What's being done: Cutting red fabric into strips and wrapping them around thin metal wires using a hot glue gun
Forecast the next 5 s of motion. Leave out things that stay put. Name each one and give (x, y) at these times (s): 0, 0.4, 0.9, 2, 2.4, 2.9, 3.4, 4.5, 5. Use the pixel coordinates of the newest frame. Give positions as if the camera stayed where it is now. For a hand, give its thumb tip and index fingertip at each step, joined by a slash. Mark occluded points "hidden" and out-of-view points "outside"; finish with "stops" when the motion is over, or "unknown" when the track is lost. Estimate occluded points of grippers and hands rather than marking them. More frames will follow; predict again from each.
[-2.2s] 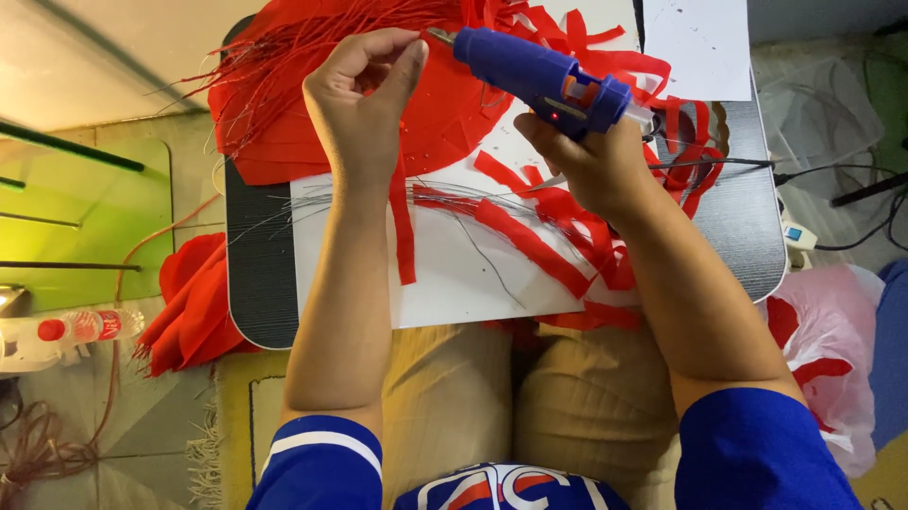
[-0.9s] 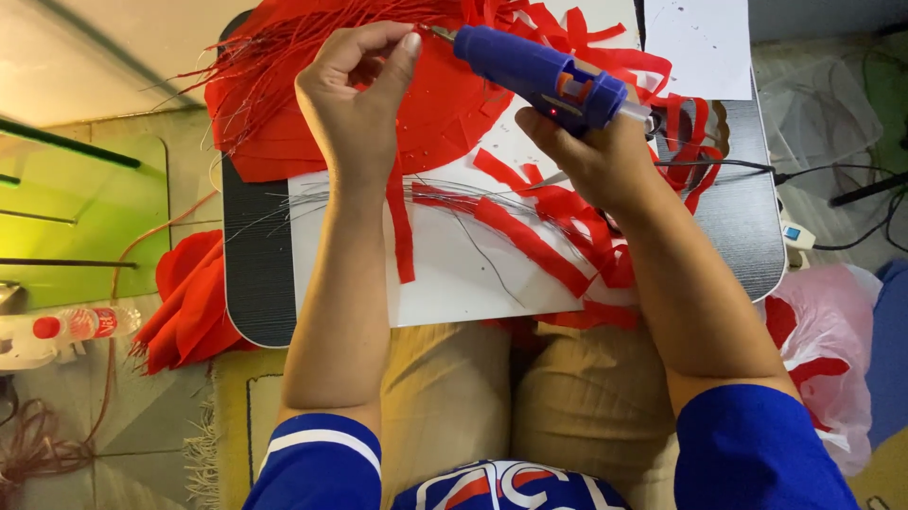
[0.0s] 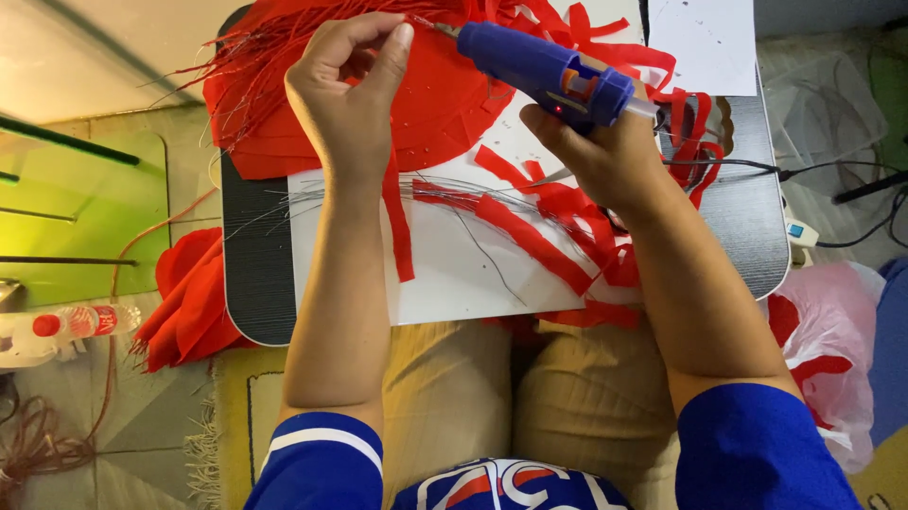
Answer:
blue hot glue gun: (548, 74) (543, 75) (551, 76) (547, 74) (559, 70) (706, 6) (709, 74) (693, 36) (693, 36)
thin metal wire: (426, 23) (421, 24) (428, 30) (428, 26) (433, 33) (522, 68) (498, 66) (500, 43) (527, 51)
red fabric strip: (397, 215) (391, 219) (392, 216) (393, 218) (392, 220) (390, 194) (390, 189) (419, 164) (458, 155)
left hand: (406, 32)/(400, 25) (405, 32)/(399, 25) (401, 31)/(395, 25) (405, 32)/(400, 27) (400, 36)/(395, 29) (389, 35)/(388, 30) (404, 47)/(404, 38) (432, 60)/(430, 35) (463, 62)/(450, 56)
right hand: (529, 119)/(546, 94) (525, 116)/(543, 105) (536, 119)/(554, 106) (527, 114)/(549, 100) (538, 114)/(554, 95) (696, 38)/outside (605, 23)/outside (512, 46)/(513, 51) (558, 28)/(546, 53)

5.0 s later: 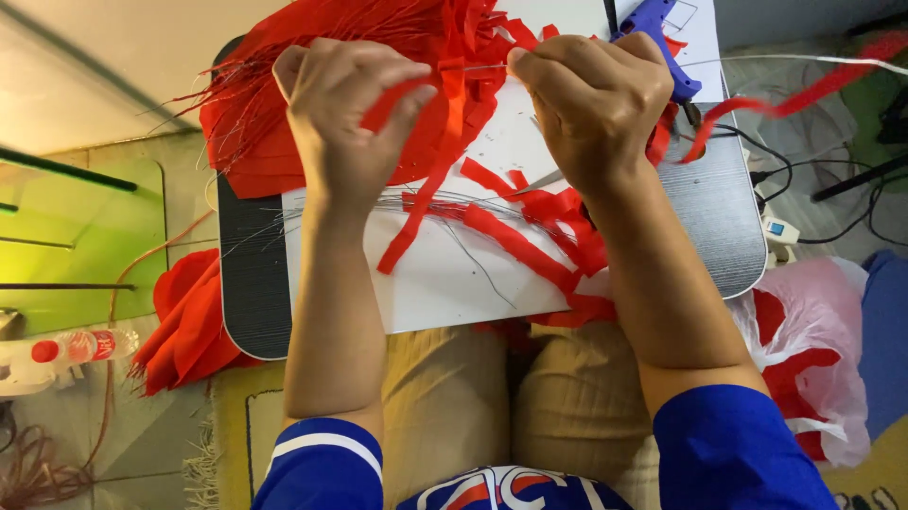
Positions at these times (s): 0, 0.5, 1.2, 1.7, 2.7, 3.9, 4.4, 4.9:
thin metal wire: (499, 67) (494, 77) (491, 99) (454, 74) (486, 109) (471, 120) (492, 91) (532, 101)
red fabric strip: (440, 167) (449, 173) (467, 193) (441, 189) (472, 125) (437, 222) (452, 172) (477, 129)
left hand: (440, 79)/(427, 75) (462, 86)/(449, 82) (456, 137)/(458, 126) (434, 114)/(442, 99) (470, 126)/(470, 109) (466, 148)/(479, 148) (475, 146)/(484, 148) (461, 125)/(464, 121)
right hand: (526, 45)/(517, 68) (515, 54)/(508, 74) (495, 81)/(495, 87) (464, 133)/(474, 101) (498, 108)/(498, 98) (452, 219)/(440, 221) (448, 210)/(445, 210) (494, 117)/(502, 130)

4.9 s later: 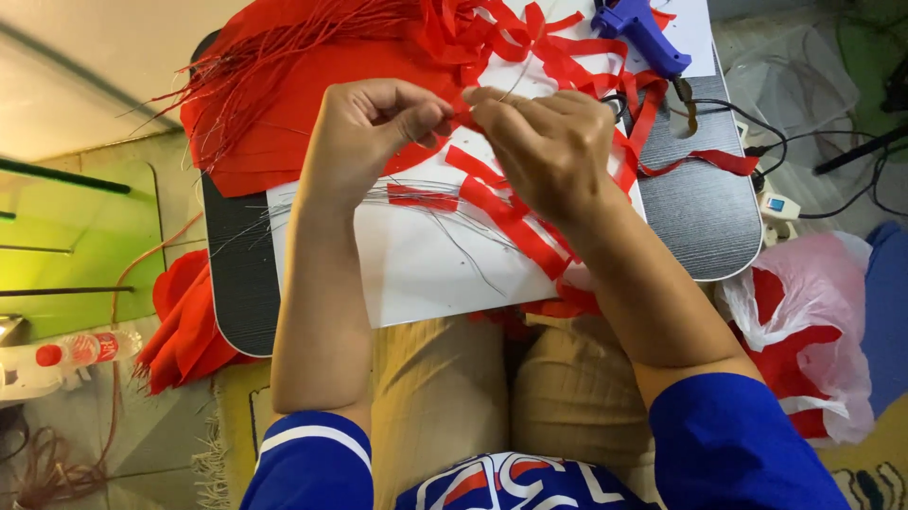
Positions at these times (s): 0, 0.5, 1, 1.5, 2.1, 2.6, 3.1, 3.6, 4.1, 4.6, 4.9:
thin metal wire: (511, 85) (548, 82) (468, 73) (470, 74) (469, 127) (551, 118) (472, 106) (474, 122) (564, 127) (562, 118) (473, 102)
red fabric strip: (457, 116) (461, 120) (455, 96) (478, 116) (466, 117) (475, 135) (478, 136) (465, 142) (476, 122) stops
left hand: (440, 113)/(444, 109) (439, 120)/(451, 113) (430, 83)/(433, 74) (441, 72)/(439, 70) (465, 96)/(468, 97) (472, 111)/(472, 110) (465, 121)/(475, 120) (465, 124)/(466, 131) (486, 119)/(489, 123) (474, 106)/(464, 103) (460, 123)/(463, 114)
right hand: (473, 103)/(481, 116) (476, 98)/(493, 115) (477, 101)/(471, 54) (498, 74)/(494, 52) (483, 132)/(485, 128) (494, 99)/(490, 104) (487, 107)/(484, 103) (494, 131)/(481, 120) (503, 99)/(504, 106) (490, 92)/(497, 105) (487, 92)/(484, 98)

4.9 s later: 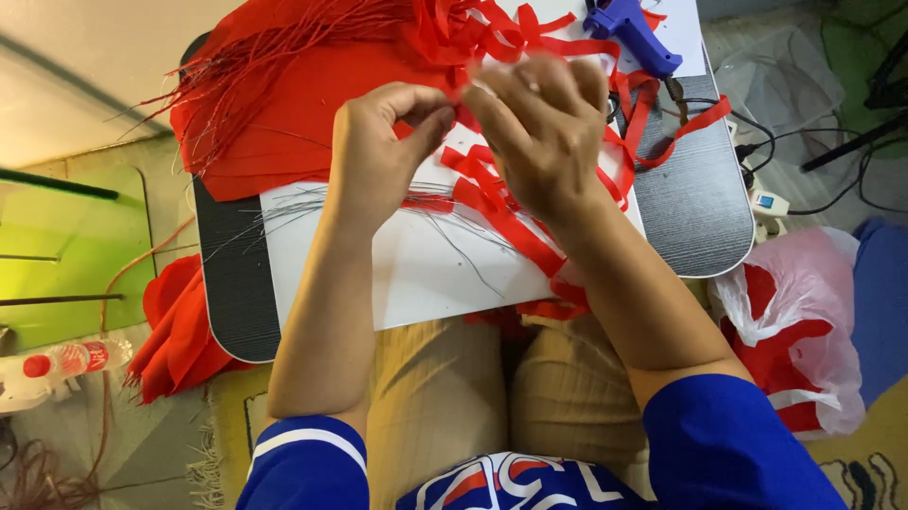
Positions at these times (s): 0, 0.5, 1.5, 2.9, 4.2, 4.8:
thin metal wire: (461, 99) (464, 60) (478, 129) (501, 90) (502, 95) (496, 106)
red fabric strip: (463, 113) (456, 106) (463, 141) (479, 117) stops
left hand: (449, 120)/(451, 111) (447, 121)/(447, 109) (472, 132)/(469, 140) (474, 125)/(481, 139) (467, 121)/(486, 144) (449, 97)/(489, 138)
right hand: (474, 89)/(471, 95) (445, 137)/(475, 107) (498, 125)/(487, 117) (495, 102)/(493, 103) (500, 106)/(492, 105) (504, 100)/(503, 116)

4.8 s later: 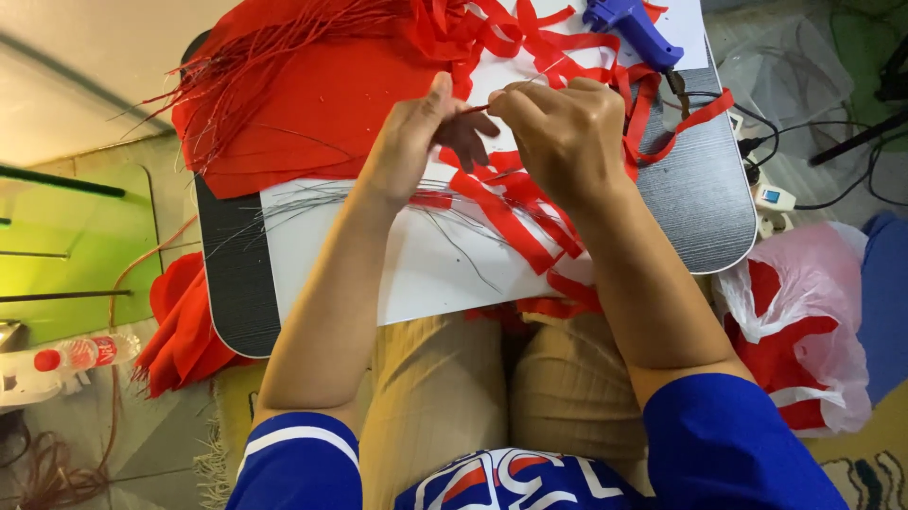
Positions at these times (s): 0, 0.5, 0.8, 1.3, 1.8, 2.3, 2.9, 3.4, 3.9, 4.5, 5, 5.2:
thin metal wire: (497, 99) (495, 95) (500, 97) (495, 102) (493, 111) (500, 102) (504, 116) stops
red fabric strip: (478, 109) (485, 99) (483, 112) (477, 125) (483, 115) (486, 121) (490, 123) (496, 125) (497, 109) (491, 114) stops
left hand: (449, 90)/(491, 132) (479, 99)/(477, 100) (477, 121)/(489, 138) (457, 96)/(486, 139) (477, 111)/(476, 123) (485, 141)/(489, 147) (477, 121)/(476, 135) (482, 132)/(491, 151) (486, 112)/(496, 116) (467, 115)/(482, 112) (485, 136)/(495, 143) (473, 131)/(481, 132)
right hand: (505, 93)/(504, 110) (507, 82)/(514, 89) (505, 97)/(499, 96) (500, 97)/(497, 108) (509, 93)/(515, 101) (508, 102)/(507, 113) (518, 108)/(517, 105) (515, 104)/(517, 113) (519, 100)/(520, 108) (517, 95)/(522, 102) (519, 94)/(521, 104) (516, 102)/(520, 97)

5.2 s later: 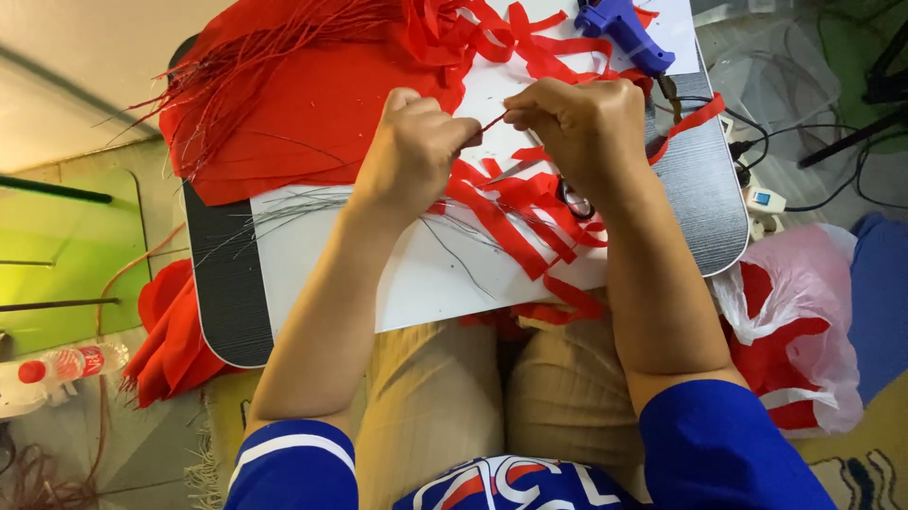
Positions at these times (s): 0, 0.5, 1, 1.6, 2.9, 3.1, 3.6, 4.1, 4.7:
thin metal wire: (501, 116) (504, 114) (501, 117) (496, 120) (500, 121) (494, 117) (499, 118) (491, 119) (511, 95)
red fabric strip: (491, 125) (488, 123) (491, 128) (483, 138) (490, 129) (486, 121) (491, 123) (483, 130) (490, 105)
left hand: (470, 135)/(478, 136) (477, 138)/(487, 150) (472, 128)/(495, 162) (469, 149)/(486, 163) (468, 127)/(497, 161) (474, 135)/(484, 131) (470, 127)/(495, 154) (474, 125)/(495, 149) (471, 133)/(484, 145)
right hand: (512, 106)/(517, 102) (510, 103)/(517, 111) (509, 102)/(516, 122) (491, 123)/(498, 134) (512, 101)/(517, 117) (511, 107)/(509, 105) (509, 101)/(515, 111) (497, 109)/(495, 120) (528, 117)/(527, 57)

